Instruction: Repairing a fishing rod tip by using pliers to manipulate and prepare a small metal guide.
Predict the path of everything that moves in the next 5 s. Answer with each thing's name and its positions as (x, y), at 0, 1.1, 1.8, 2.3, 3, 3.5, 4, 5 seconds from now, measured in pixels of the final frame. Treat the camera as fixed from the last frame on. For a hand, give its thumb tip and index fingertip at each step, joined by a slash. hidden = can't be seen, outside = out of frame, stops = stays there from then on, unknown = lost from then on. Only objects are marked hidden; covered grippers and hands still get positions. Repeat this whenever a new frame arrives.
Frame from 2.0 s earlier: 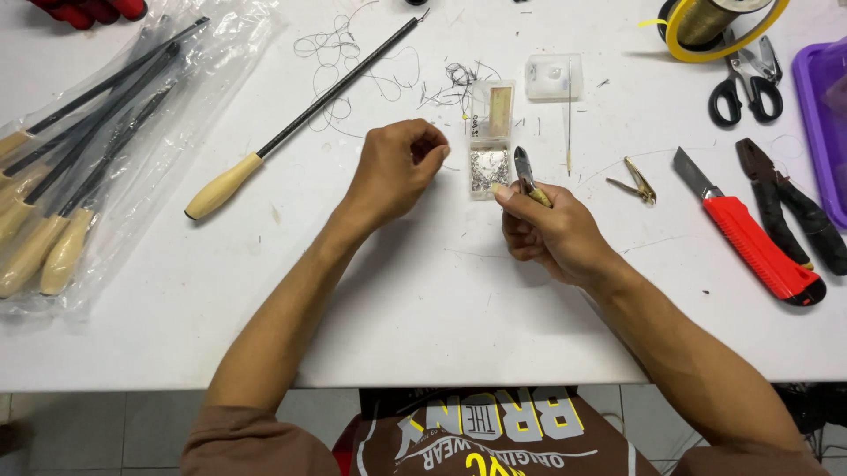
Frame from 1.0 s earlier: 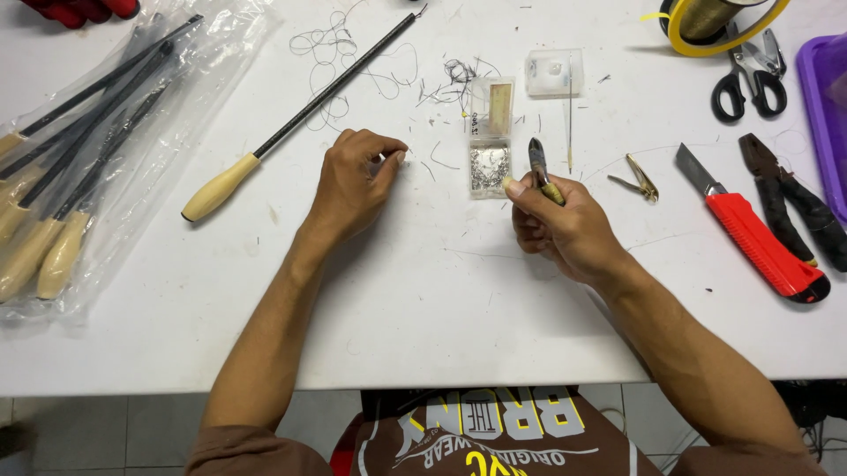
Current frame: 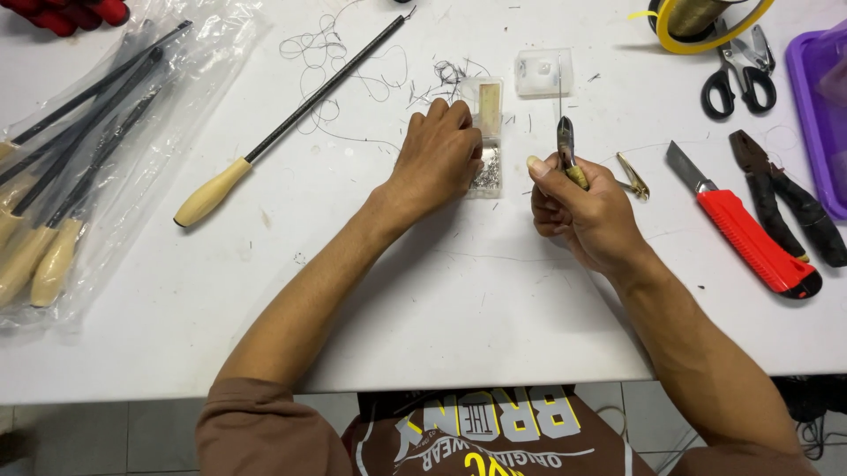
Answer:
small cutting pliers with yellow handles: (568, 156) (567, 157) (563, 157) (560, 160) (549, 188) (559, 202) (553, 209) (501, 232)
tiny metal guide: hidden hidden hidden hidden (497, 193) (499, 213) (495, 214) (483, 207)
left hand: (472, 162)/(472, 160) (477, 165)/(479, 163) (483, 155)/(480, 155) (487, 155)/(489, 137) (488, 198)/(493, 186) (493, 224)/(483, 190) (489, 224)/(479, 192) (473, 219)/(453, 202)
right hand: (533, 163)/(539, 185) (530, 164)/(536, 187) (527, 165)/(533, 187) (525, 169)/(529, 189) (508, 200)/(496, 197) (513, 212)/(497, 212) (513, 217)/(494, 216) (483, 228)/(450, 218)

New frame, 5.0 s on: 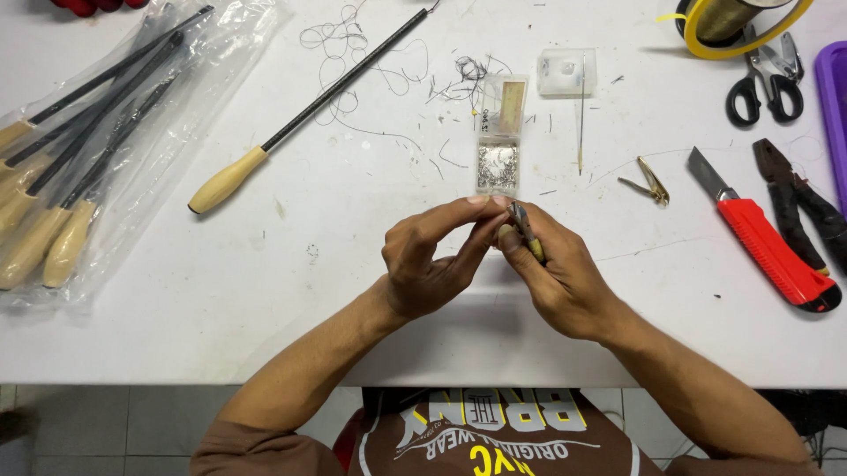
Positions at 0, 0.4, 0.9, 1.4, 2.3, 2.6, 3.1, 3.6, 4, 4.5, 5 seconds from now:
left hand: (499, 217)/(484, 198) (502, 215)/(490, 199) (504, 222)/(479, 191) (503, 222)/(488, 204) (508, 229)/(496, 221) (507, 228)/(495, 220) (507, 227)/(492, 216) (507, 226)/(493, 215) (507, 227)/(493, 215) (509, 224)/(489, 204) (508, 227)/(487, 202)
right hand: (507, 226)/(473, 215) (513, 233)/(492, 244) (513, 234)/(502, 259) (514, 236)/(504, 266) (511, 237)/(491, 254) (511, 237)/(491, 254) (510, 239)/(490, 251) (511, 238)/(491, 250) (510, 237)/(493, 253) (514, 234)/(505, 262) (514, 230)/(507, 263)

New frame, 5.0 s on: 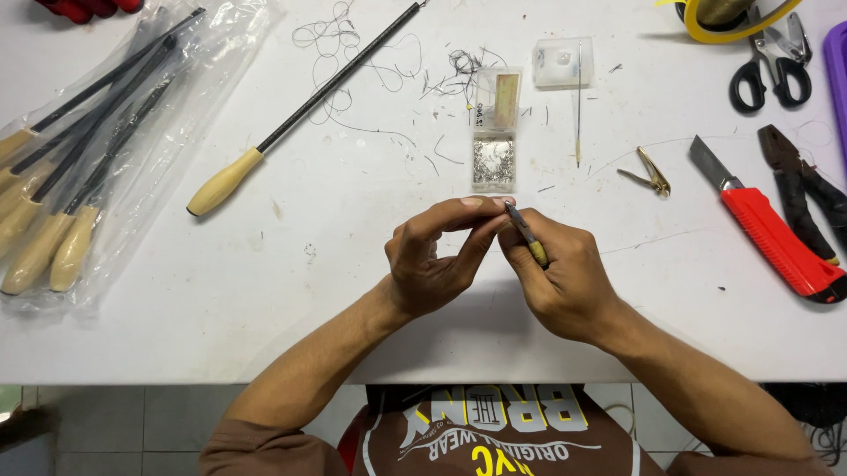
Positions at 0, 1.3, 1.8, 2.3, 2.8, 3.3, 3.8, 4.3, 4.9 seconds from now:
small cutting pliers with yellow handles: (525, 233) (526, 232) (530, 230) (521, 225) (516, 220) (509, 191) (511, 183) (514, 180) (510, 189)
left hand: (501, 223)/(477, 199) (500, 219)/(479, 200) (507, 215)/(475, 180) (505, 198)/(514, 187) (501, 192)/(509, 181) (500, 162)/(503, 158) (505, 152)/(506, 152) (507, 145)/(499, 146) (493, 149)/(498, 147)
right hand: (508, 225)/(502, 259) (513, 228)/(506, 259) (501, 231)/(503, 255) (486, 237)/(501, 267) (478, 232)/(499, 261) (471, 206)/(494, 226) (471, 200)/(492, 216) (478, 187)/(494, 200) (479, 200)/(496, 222)

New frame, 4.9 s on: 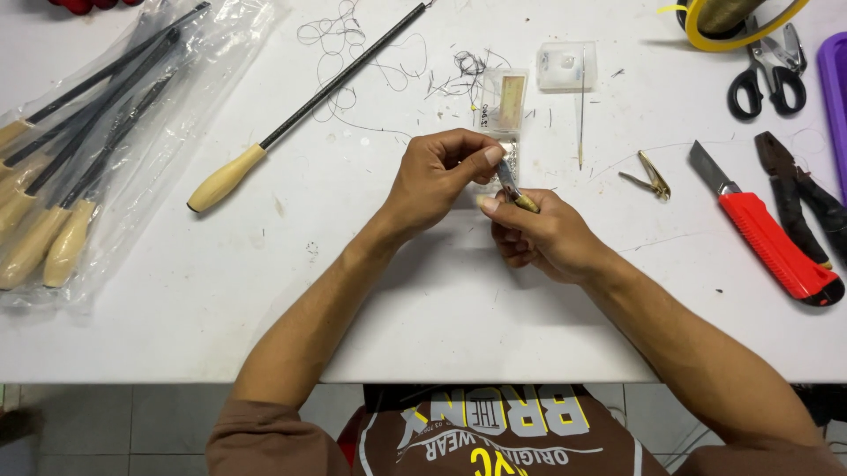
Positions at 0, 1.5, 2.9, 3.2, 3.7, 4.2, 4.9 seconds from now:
small cutting pliers with yellow handles: (513, 190) (562, 168) (572, 163) (565, 163) (559, 169) (553, 190) (535, 217)
tiny metal guide: hidden hidden hidden hidden (516, 169) (511, 202) (498, 205)
left hand: (497, 151)/(501, 149) (397, 150)/(408, 141) (484, 154)/(510, 136) (495, 152)/(511, 122) (511, 168)/(522, 143) (506, 213)/(503, 164) (494, 210)/(478, 195)
right hand: (482, 202)/(498, 223) (528, 176)/(537, 203) (534, 170)/(540, 194) (527, 174)/(524, 188) (520, 183)/(515, 183) (517, 207)/(503, 213) (508, 224)/(483, 223)

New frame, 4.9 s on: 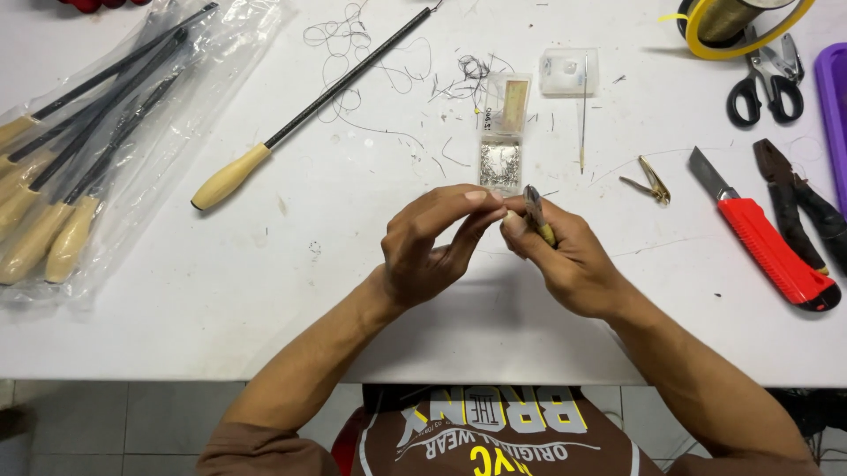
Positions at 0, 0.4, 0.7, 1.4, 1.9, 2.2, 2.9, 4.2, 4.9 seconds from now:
small cutting pliers with yellow handles: (539, 218) (522, 227) (522, 230) (528, 229) stops
left hand: (500, 210)/(485, 195) (508, 214)/(493, 210) (506, 213)/(492, 205) (502, 217)/(480, 194) (505, 216)/(484, 198) (508, 217)/(484, 200) (506, 218)/(481, 198) (511, 223)/(477, 200) (508, 214)/(474, 175)
right hand: (512, 224)/(487, 223) (504, 229)/(480, 240) (503, 232)/(483, 242) (511, 230)/(510, 263) (510, 230)/(505, 259) (509, 227)/(500, 256) (508, 227)/(493, 247) (512, 221)/(509, 256) (497, 231)/(503, 259)

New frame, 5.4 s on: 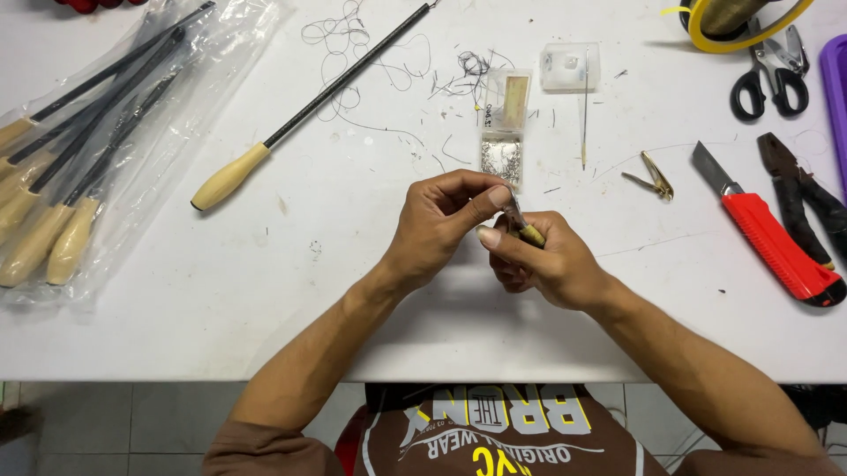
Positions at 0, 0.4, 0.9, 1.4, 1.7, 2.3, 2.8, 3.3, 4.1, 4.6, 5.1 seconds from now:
small cutting pliers with yellow handles: (521, 223) (513, 221) (514, 195) (527, 173) (525, 174) (524, 179) (554, 167) (557, 171) (582, 155) stops
left hand: (508, 194)/(514, 182) (509, 192)/(512, 183) (509, 161)/(507, 159) (521, 143)/(512, 143) (518, 143)/(510, 143) (516, 144)/(515, 140) (407, 144)/(409, 139) (404, 150)/(407, 148) (466, 164)/(469, 155) (494, 143)/(517, 113) (497, 144)/(521, 118)
right hand: (485, 235)/(503, 265) (473, 240)/(503, 260) (475, 208)/(498, 226) (491, 178)/(507, 193) (490, 182)/(506, 196) (490, 188)/(503, 202) (522, 181)/(532, 201) (523, 183)/(534, 206) (543, 162)/(552, 188) stops

